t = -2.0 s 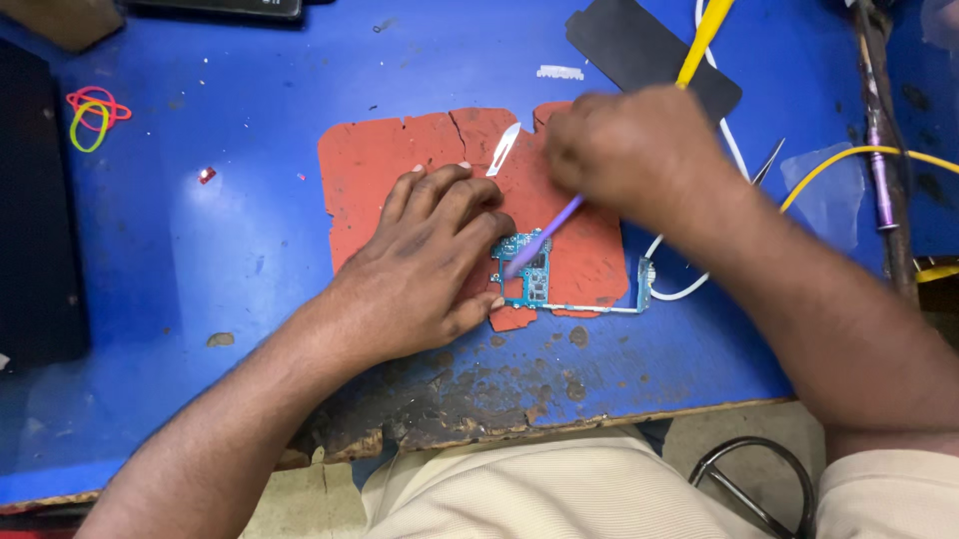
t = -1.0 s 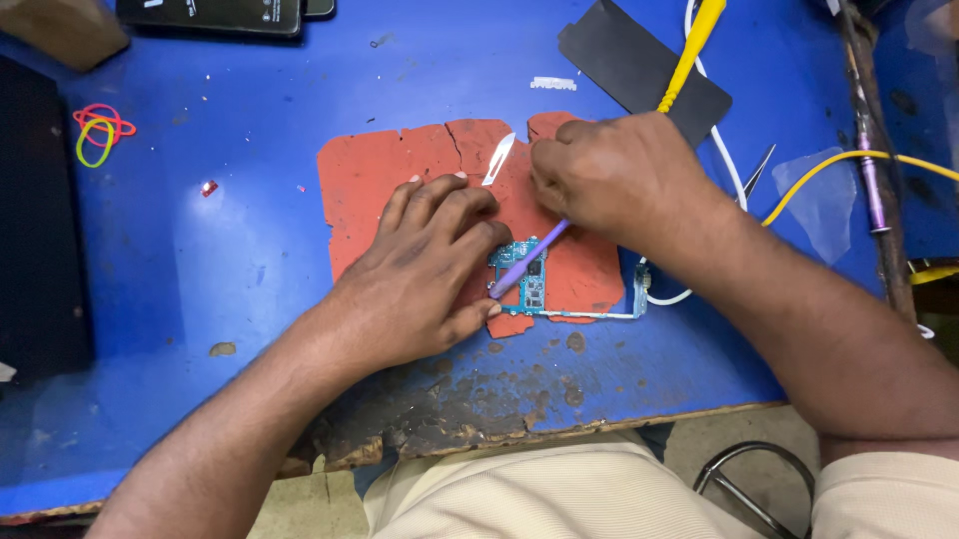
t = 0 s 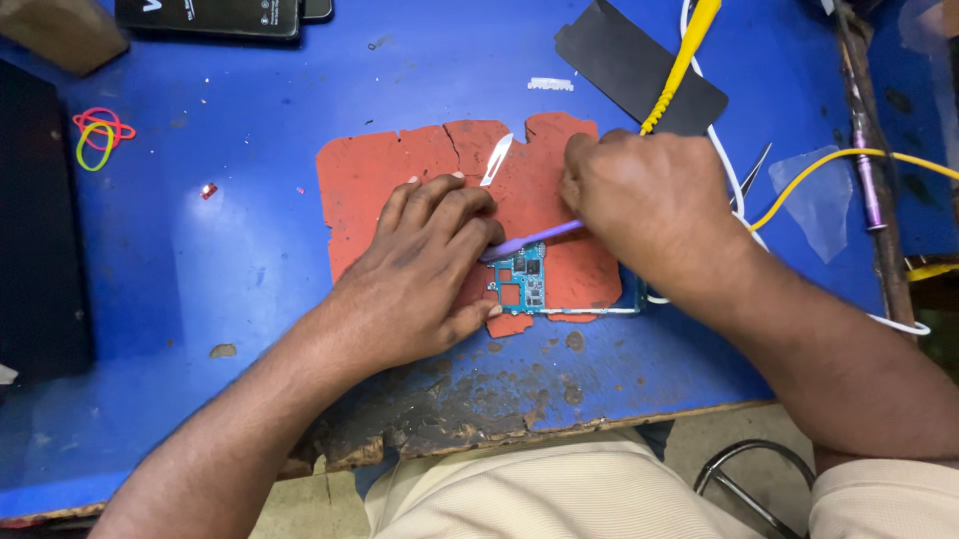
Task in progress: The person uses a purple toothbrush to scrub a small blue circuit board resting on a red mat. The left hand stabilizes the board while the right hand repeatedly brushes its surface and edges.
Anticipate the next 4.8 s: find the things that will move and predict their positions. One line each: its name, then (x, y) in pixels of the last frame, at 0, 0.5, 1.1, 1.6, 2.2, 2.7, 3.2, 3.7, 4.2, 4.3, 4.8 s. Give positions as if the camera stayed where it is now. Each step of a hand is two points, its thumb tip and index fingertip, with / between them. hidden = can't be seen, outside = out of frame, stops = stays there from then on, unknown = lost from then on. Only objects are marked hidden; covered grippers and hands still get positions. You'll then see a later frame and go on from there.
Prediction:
purple toothbrush: (553, 232) (569, 223) (581, 170) (554, 235) (559, 223) (543, 253) (537, 268) (564, 216) (534, 270) (540, 260) (566, 212)
right hand: (580, 161)/(608, 168) (596, 153)/(620, 160) (584, 117)/(642, 114) (570, 217)/(587, 186) (563, 211)/(578, 181) (563, 219)/(567, 190) (554, 236)/(565, 210) (566, 203)/(578, 176) (567, 227)/(574, 202) (564, 228)/(573, 203) (574, 195)/(582, 168)

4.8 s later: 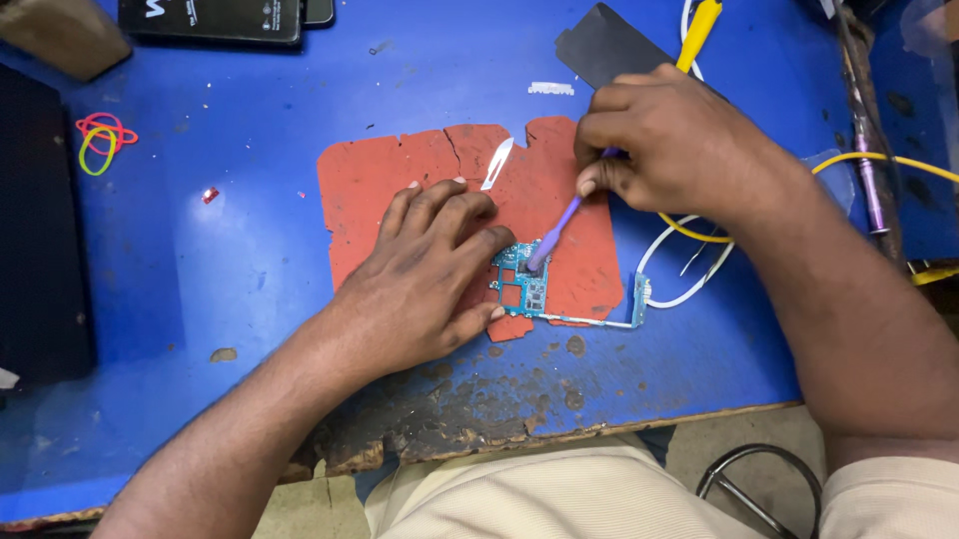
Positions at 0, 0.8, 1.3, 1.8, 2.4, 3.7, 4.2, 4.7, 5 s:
purple toothbrush: (566, 217) (555, 231) (534, 277) (559, 215) (557, 208) (565, 232) (554, 247) (569, 241) (557, 247)
right hand: (575, 200)/(583, 173) (570, 206)/(576, 183) (563, 231)/(572, 213) (567, 202)/(575, 174) (571, 189)/(577, 166) (580, 247)/(606, 212) (588, 256)/(622, 222) (590, 253)/(620, 219) (572, 260)/(600, 220)

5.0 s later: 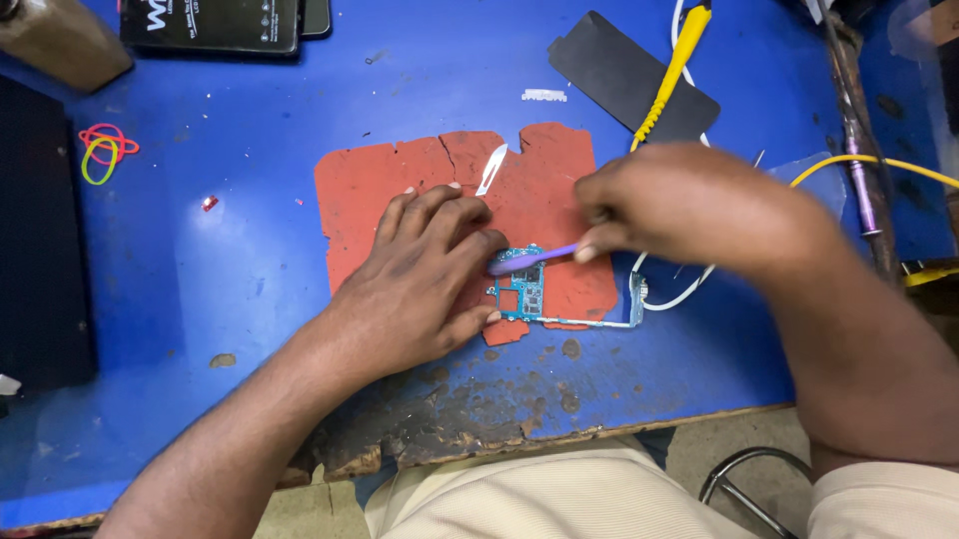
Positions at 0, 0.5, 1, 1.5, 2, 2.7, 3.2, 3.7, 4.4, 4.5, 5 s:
purple toothbrush: (551, 253) (564, 246) (551, 256) (570, 243) (532, 255) (530, 280) (555, 229) (545, 254) (554, 230) (532, 275) (548, 253)
right hand: (566, 266)/(594, 225) (580, 256)/(609, 220) (573, 258)/(600, 222) (589, 245)/(626, 214) (564, 219)/(579, 191) (553, 236)/(564, 212) (563, 210)/(572, 187) (561, 230)/(577, 205) (565, 219)/(571, 188) (572, 234)/(573, 220) (563, 235)/(573, 207)

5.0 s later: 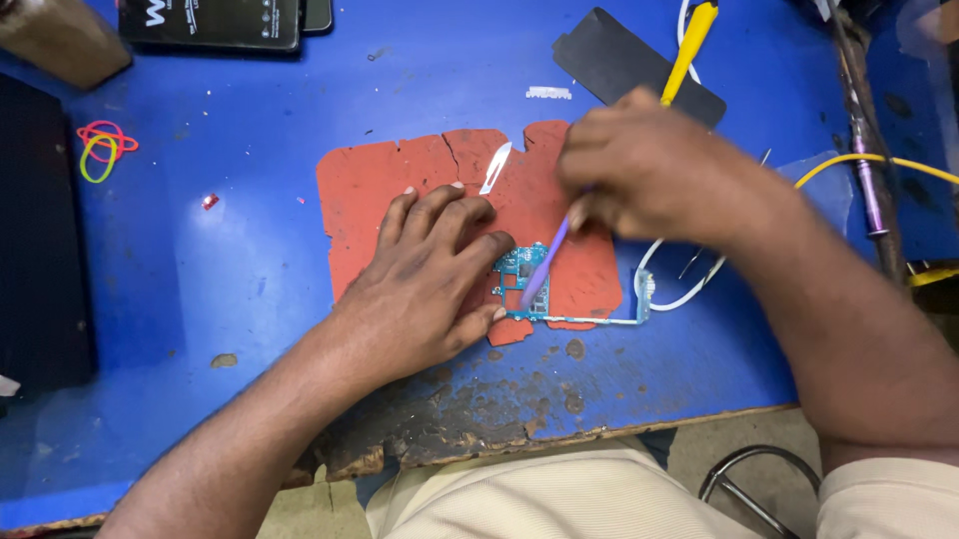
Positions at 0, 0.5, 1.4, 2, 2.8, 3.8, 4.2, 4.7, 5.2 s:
purple toothbrush: (551, 253) (554, 247) (546, 269) (543, 273) (545, 278) (544, 268) (556, 225) (562, 228) (564, 241)
right hand: (566, 235)/(577, 207) (576, 221)/(588, 196) (572, 234)/(575, 213) (582, 227)/(590, 209) (581, 237)/(590, 219) (583, 218)/(585, 205) (581, 201)/(591, 182) (608, 222)/(623, 199) (595, 253)/(612, 219)

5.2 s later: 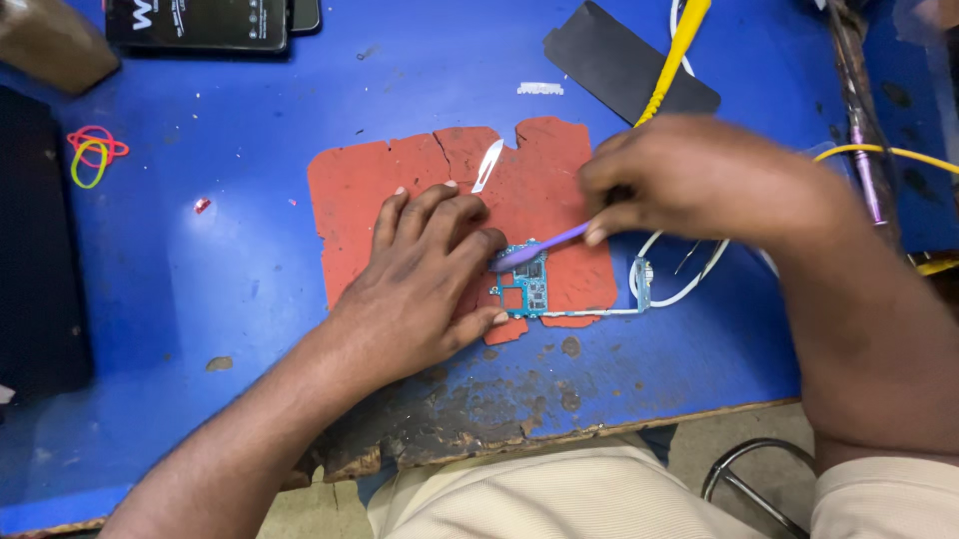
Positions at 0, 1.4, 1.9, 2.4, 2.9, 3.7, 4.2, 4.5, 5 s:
purple toothbrush: (559, 240) (567, 166) (582, 173) (544, 228) (551, 235) (517, 254) (553, 222) (549, 222) (523, 227)
small blue circuit board: (529, 281) (532, 278) (499, 259) stops
left hand: (498, 321)/(497, 236) (520, 333)/(508, 236) (486, 310)/(471, 220) (492, 313)/(481, 223) (487, 314)/(481, 228) (486, 315)/(480, 231) (488, 313)/(479, 227) stops
right hand: (590, 251)/(606, 216) (609, 172)/(622, 129) (638, 170)/(626, 139) (594, 233)/(569, 217) (607, 248)/(572, 229) (584, 256)/(556, 241) (599, 234)/(582, 215) (592, 234)/(572, 215) (584, 239)/(558, 227)

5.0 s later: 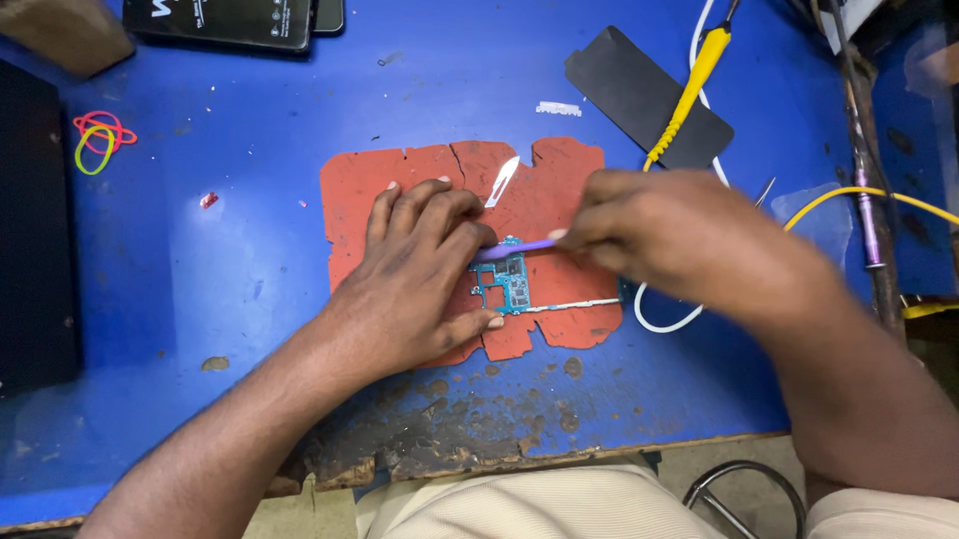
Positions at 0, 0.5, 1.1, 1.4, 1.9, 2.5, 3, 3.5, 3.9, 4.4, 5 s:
purple toothbrush: (533, 246) (525, 248) (533, 248) (533, 251) (581, 250) (581, 264) (557, 288) (529, 304) (560, 288) (532, 279) (542, 268)
right hand: (594, 262)/(568, 248) (591, 259)/(565, 242) (605, 262)/(581, 245) (590, 262)/(557, 242) (623, 266)/(610, 246) (627, 275)/(605, 255) (619, 304)/(596, 287) (605, 323)/(587, 305) (614, 300)/(584, 292) (607, 283)/(585, 263) (603, 283)/(572, 263)

